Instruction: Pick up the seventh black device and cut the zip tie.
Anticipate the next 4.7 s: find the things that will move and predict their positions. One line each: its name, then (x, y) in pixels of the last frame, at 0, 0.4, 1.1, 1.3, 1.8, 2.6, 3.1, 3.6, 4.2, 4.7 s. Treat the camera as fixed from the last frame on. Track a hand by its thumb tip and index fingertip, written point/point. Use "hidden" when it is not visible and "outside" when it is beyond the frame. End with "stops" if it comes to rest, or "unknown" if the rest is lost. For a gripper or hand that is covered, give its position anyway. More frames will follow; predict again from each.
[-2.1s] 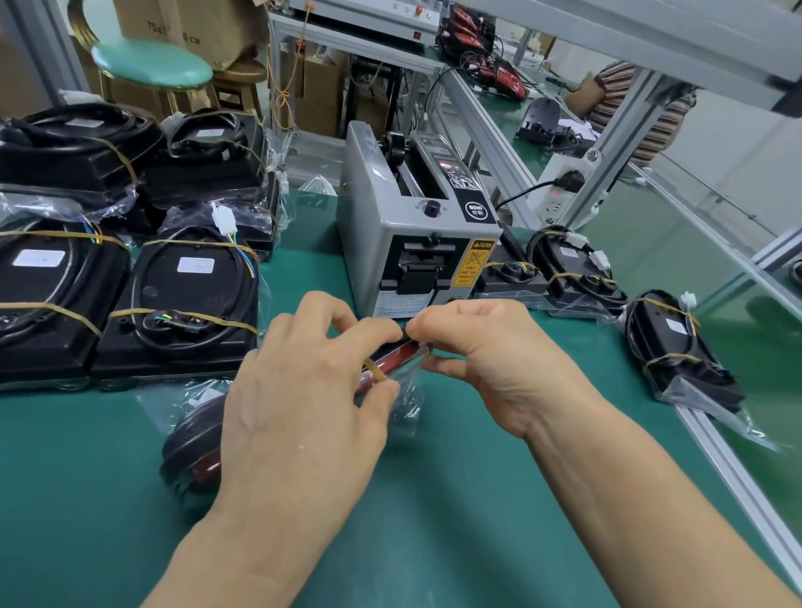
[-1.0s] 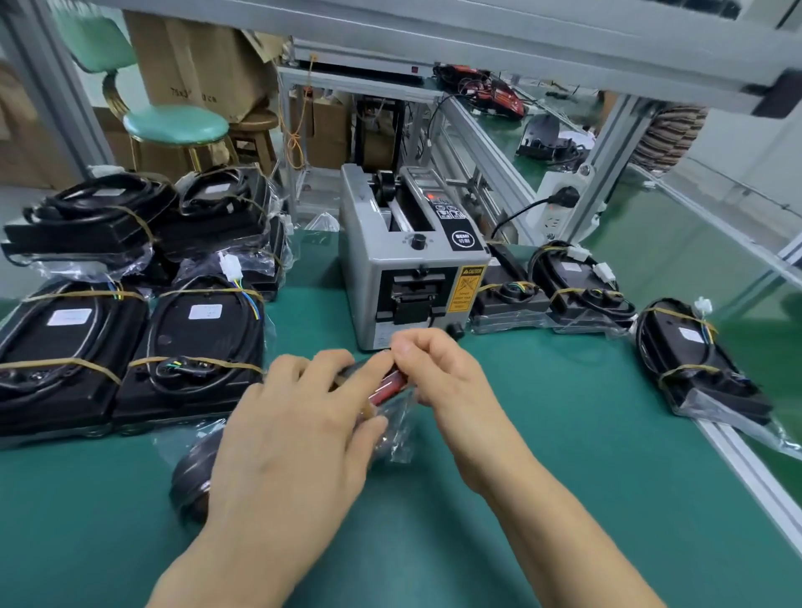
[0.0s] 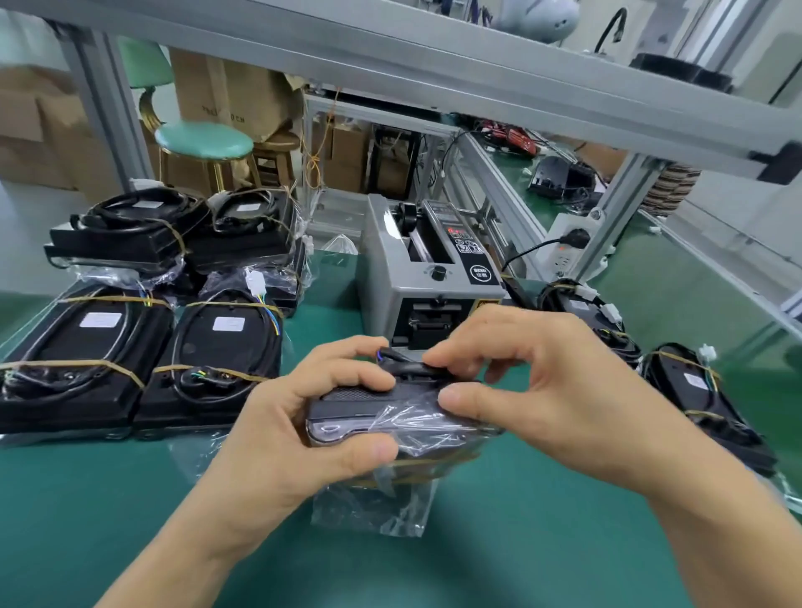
bagged black and red tail light with cable: (395, 424) (403, 422) (328, 379) (338, 376) (348, 378) (376, 388) (385, 398) (388, 403) (399, 409) (393, 410)
left hand: (398, 461)/(398, 396) (410, 477)/(411, 398) (325, 369)/(304, 318) (354, 384)/(315, 323) (370, 403)/(337, 337) (406, 406)/(380, 362) (413, 407)/(391, 370) (419, 401)/(416, 361) (428, 403)/(423, 379) (428, 409)/(415, 362)
right hand: (435, 395)/(415, 365) (432, 372)/(409, 359) (462, 342)/(456, 344) (451, 337)/(442, 343) (436, 316)/(441, 318) (422, 356)/(417, 363) (413, 374)/(409, 377) (414, 378)/(413, 387) (431, 387)/(439, 381) (427, 357)/(430, 355)

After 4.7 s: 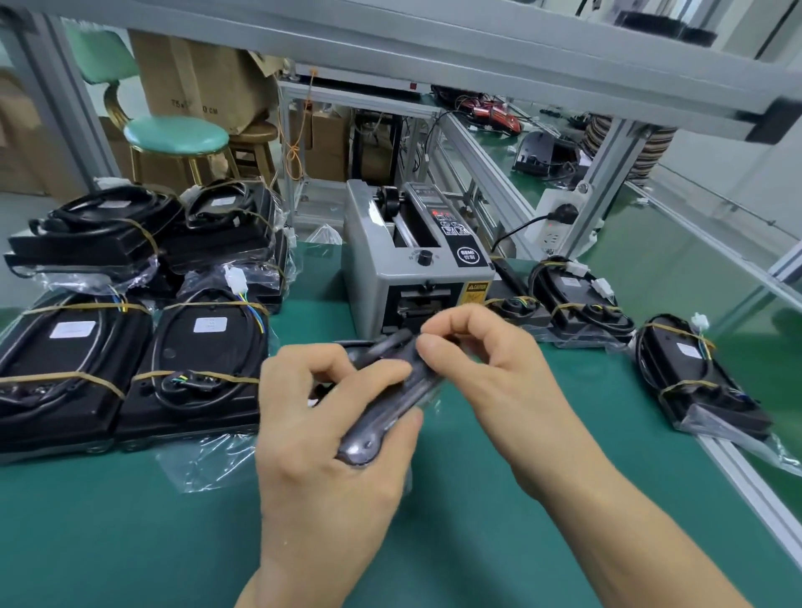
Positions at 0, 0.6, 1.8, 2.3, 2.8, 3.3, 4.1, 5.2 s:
bagged black and red tail light with cable: (382, 401) (380, 408) (380, 414) (382, 410) (377, 410) (349, 429) (342, 446) (339, 453)
left hand: (418, 398)/(402, 351) (323, 419)/(311, 367) (358, 419)/(339, 350) (347, 428)/(330, 376) (352, 425)/(328, 374) (378, 460)/(341, 408) (375, 469)/(328, 434) (372, 462)/(343, 430)
right hand: (415, 344)/(418, 341) (409, 433)/(408, 363) (395, 435)/(388, 363) (428, 299)/(438, 303) (425, 300)/(439, 311) (367, 394)/(367, 421) (350, 420)/(343, 431) (348, 432)/(345, 443)

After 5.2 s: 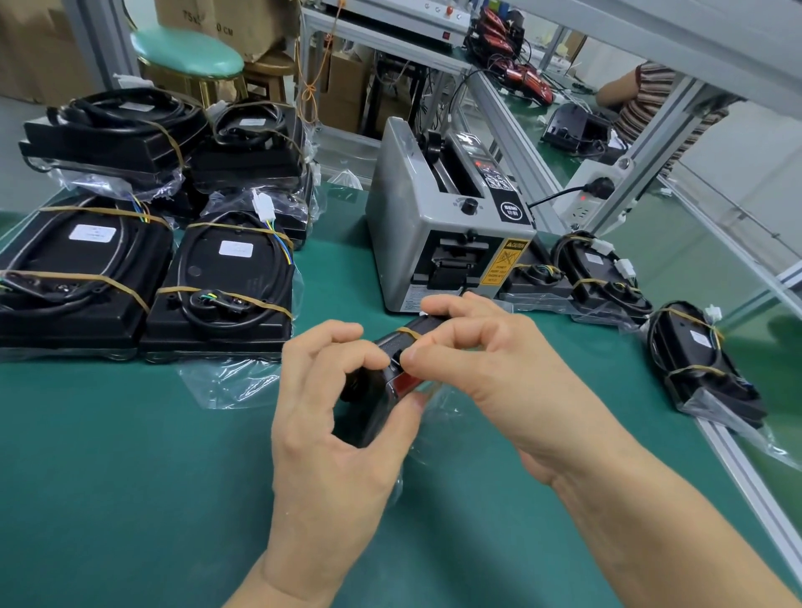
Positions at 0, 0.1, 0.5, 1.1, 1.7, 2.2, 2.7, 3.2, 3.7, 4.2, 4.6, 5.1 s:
left hand: (418, 395)/(393, 361) (421, 395)/(402, 365) (416, 388)/(403, 369) (416, 391)/(402, 364) (420, 400)/(370, 372) (420, 399)/(372, 367) (419, 397)/(373, 375) (417, 400)/(372, 377) (420, 400)/(378, 377) (419, 401)/(376, 375) (418, 402)/(374, 377) (412, 397)/(396, 380)
right hand: (395, 364)/(394, 373) (396, 367)/(397, 375) (401, 366)/(402, 373) (391, 334)/(388, 334) (402, 341)/(409, 354) (393, 347)/(393, 359) (388, 358)/(391, 362) (394, 373)/(394, 365) (407, 342)/(423, 357) (397, 359)/(408, 373) (397, 362)/(415, 374) (385, 364)/(394, 374)

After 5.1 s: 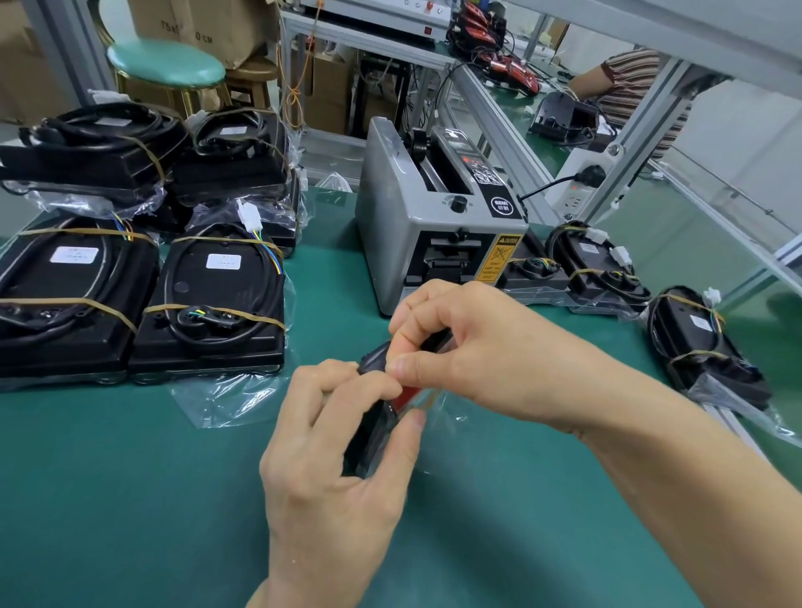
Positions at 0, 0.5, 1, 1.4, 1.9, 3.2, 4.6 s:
bagged black and red tail light with cable: (386, 401) (395, 395) (408, 375) (405, 380) (410, 373) (388, 362) (389, 374)
left hand: (409, 406)/(392, 389) (421, 410)/(388, 392) (368, 401)/(372, 345) (465, 394)/(429, 344) (447, 395)/(434, 340) (454, 372)/(425, 340) (448, 363)/(436, 347)
right hand: (380, 374)/(389, 383) (391, 347)/(388, 335) (449, 358)/(451, 275) (464, 386)/(465, 337) (455, 403)/(447, 414) (452, 255)/(472, 263) (441, 337)/(428, 340)

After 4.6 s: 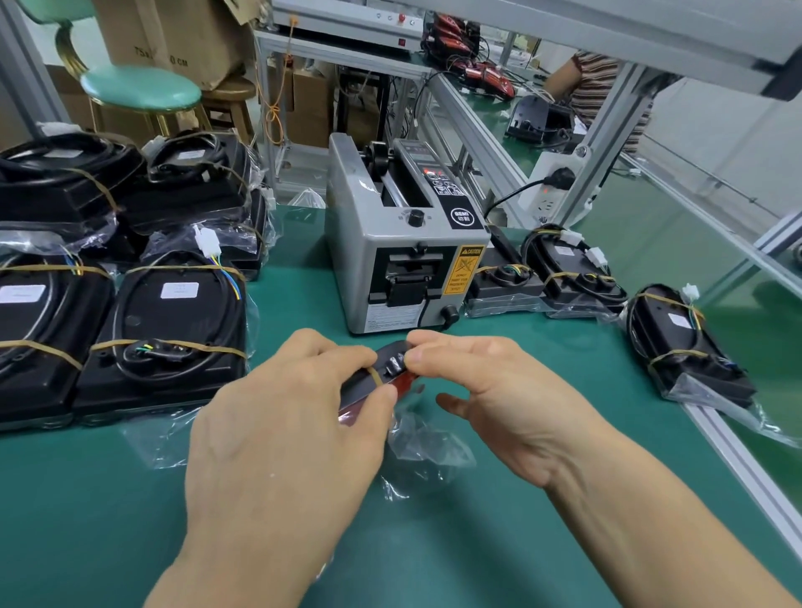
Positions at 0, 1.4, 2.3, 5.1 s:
bagged black and red tail light with cable: (338, 404) (344, 404) (350, 404) (352, 414)
left hand: (399, 389)/(387, 371) (396, 394)/(392, 383) (387, 405)/(392, 392) (314, 375)/(279, 284)
right hand: (393, 361)/(380, 364) (389, 368)/(385, 376) (393, 374)/(399, 388) (380, 365)/(401, 285)

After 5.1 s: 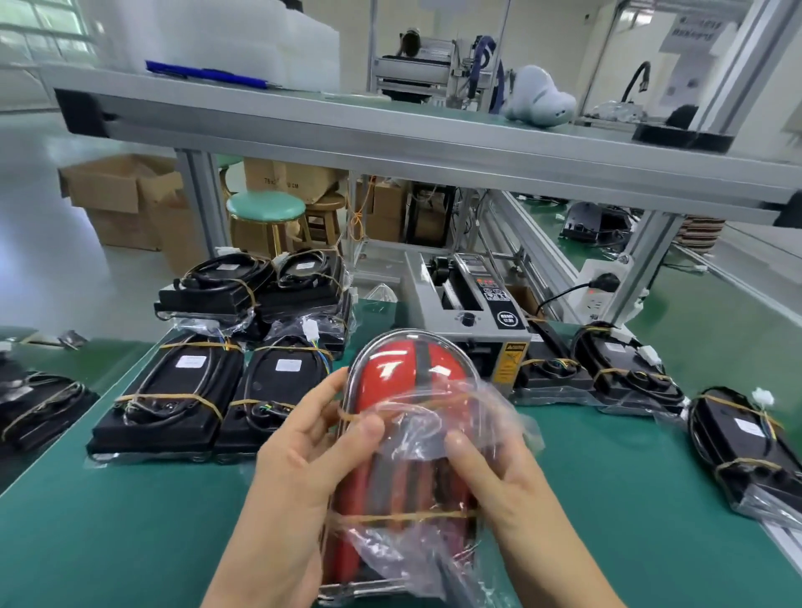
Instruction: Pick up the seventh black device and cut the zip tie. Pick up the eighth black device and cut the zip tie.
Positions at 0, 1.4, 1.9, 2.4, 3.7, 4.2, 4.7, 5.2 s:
bagged black and red tail light with cable: (409, 458) (270, 358) (285, 368) (263, 369) stops
bagged black and red tail light with cable: (749, 454) (749, 454) (749, 454) (749, 456) (508, 452) (463, 487) (462, 498) (451, 491)
left hand: (387, 428)/(366, 369) (255, 426)/(303, 377) (274, 432)/(298, 384) (474, 447)/(482, 428) (488, 485)/(474, 394) (455, 522)/(437, 433) (451, 521)/(453, 447) (418, 548)/(416, 457)
right hand: (428, 427)/(445, 373) (305, 322)/(300, 300) (487, 463)/(476, 414) (785, 455)/outside (586, 421)/(548, 428) (478, 446)/(478, 453) (454, 426)/(453, 434) (469, 502)/(466, 403)

